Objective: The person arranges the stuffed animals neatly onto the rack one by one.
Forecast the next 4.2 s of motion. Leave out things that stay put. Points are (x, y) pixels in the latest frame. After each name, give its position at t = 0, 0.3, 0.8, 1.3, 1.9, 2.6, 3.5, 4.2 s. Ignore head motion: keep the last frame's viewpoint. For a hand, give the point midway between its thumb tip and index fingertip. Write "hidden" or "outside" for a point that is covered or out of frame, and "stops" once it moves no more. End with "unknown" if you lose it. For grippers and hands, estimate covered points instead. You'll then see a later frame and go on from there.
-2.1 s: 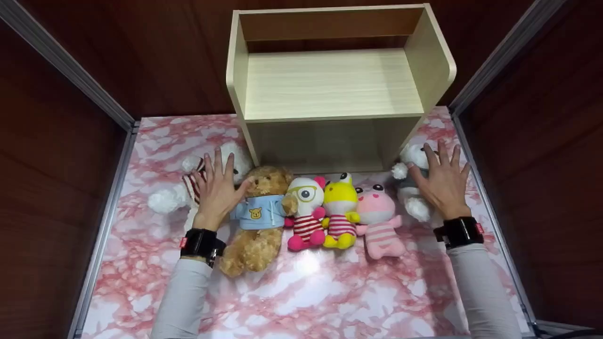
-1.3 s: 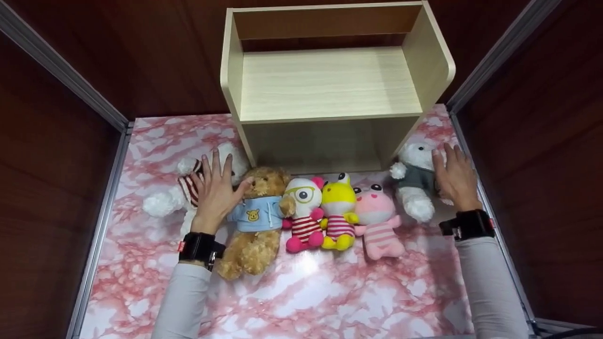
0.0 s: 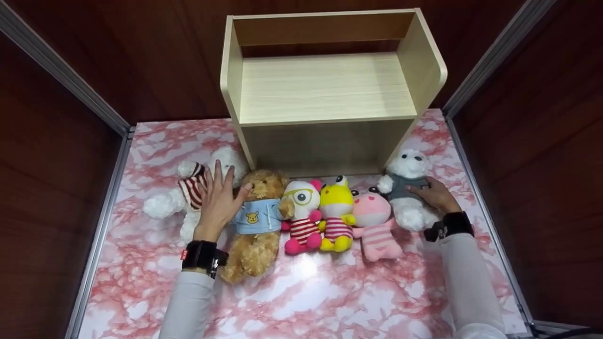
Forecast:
white teddy bear in green shirt: (409, 187) (412, 190) (427, 180) (410, 179) (361, 182) (331, 182) (318, 179) (327, 170)
left hand: (245, 173) (244, 173) (251, 168) (280, 164) (320, 166) (321, 172) (306, 176) (311, 179)
right hand: (418, 179) (421, 183) (438, 172) (428, 165) (382, 169) (352, 170) (331, 177) (345, 168)

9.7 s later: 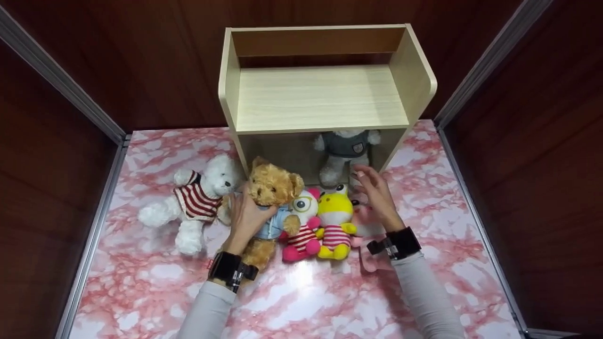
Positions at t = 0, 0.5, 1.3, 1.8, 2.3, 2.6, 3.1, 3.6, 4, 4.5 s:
brown teddy bear in blue hoodie: (269, 218) (288, 218) (291, 212) (296, 201) (305, 194) (309, 196) (310, 201) (296, 189) (300, 182) (302, 177)
left hand: (268, 190) (292, 188) (305, 190) (303, 186) (284, 180) (297, 184) (307, 199) (295, 192) (295, 187) (293, 183)
right hand: (361, 167) (339, 171) (322, 175) (333, 168) (349, 155) (347, 149) (341, 150) (339, 169) (323, 182) (319, 179)

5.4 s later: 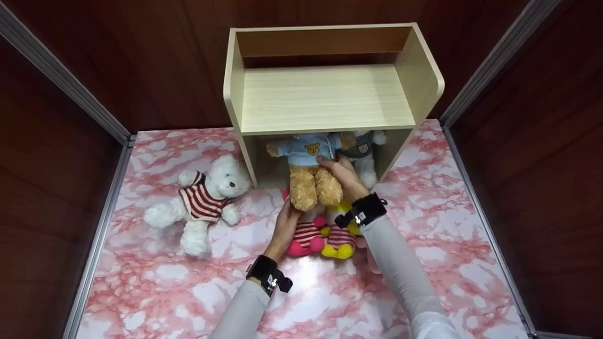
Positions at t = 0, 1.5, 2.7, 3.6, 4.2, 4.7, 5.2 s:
left hand: (301, 195) (311, 203) (311, 203) (275, 190) (234, 181) (207, 174) (193, 186)
right hand: (325, 152) (325, 140) (325, 169) (355, 171) (367, 173) stops

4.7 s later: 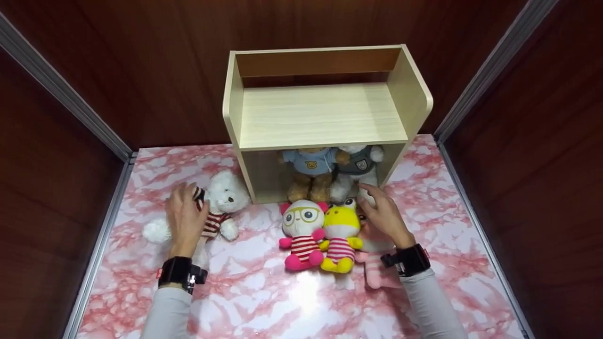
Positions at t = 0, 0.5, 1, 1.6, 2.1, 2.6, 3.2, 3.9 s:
white teddy bear in red striped sweater: (203, 218) (201, 220) (201, 222) (198, 216) (207, 215) (236, 218) (266, 216) (277, 210)
left hand: (206, 190) (192, 201) (194, 211) (190, 208) (198, 201) (231, 210) (258, 206) (268, 199)

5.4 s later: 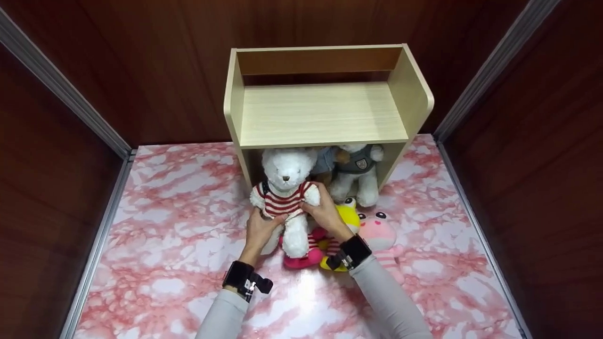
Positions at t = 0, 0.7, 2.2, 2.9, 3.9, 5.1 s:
white teddy bear in red striped sweater: (285, 201) (270, 200) (287, 185) (281, 167) stops
left hand: (281, 205) (267, 203) (281, 186) (273, 171) (304, 180) (298, 180)
right hand: (310, 190) (317, 179) (315, 180) (311, 180) stops

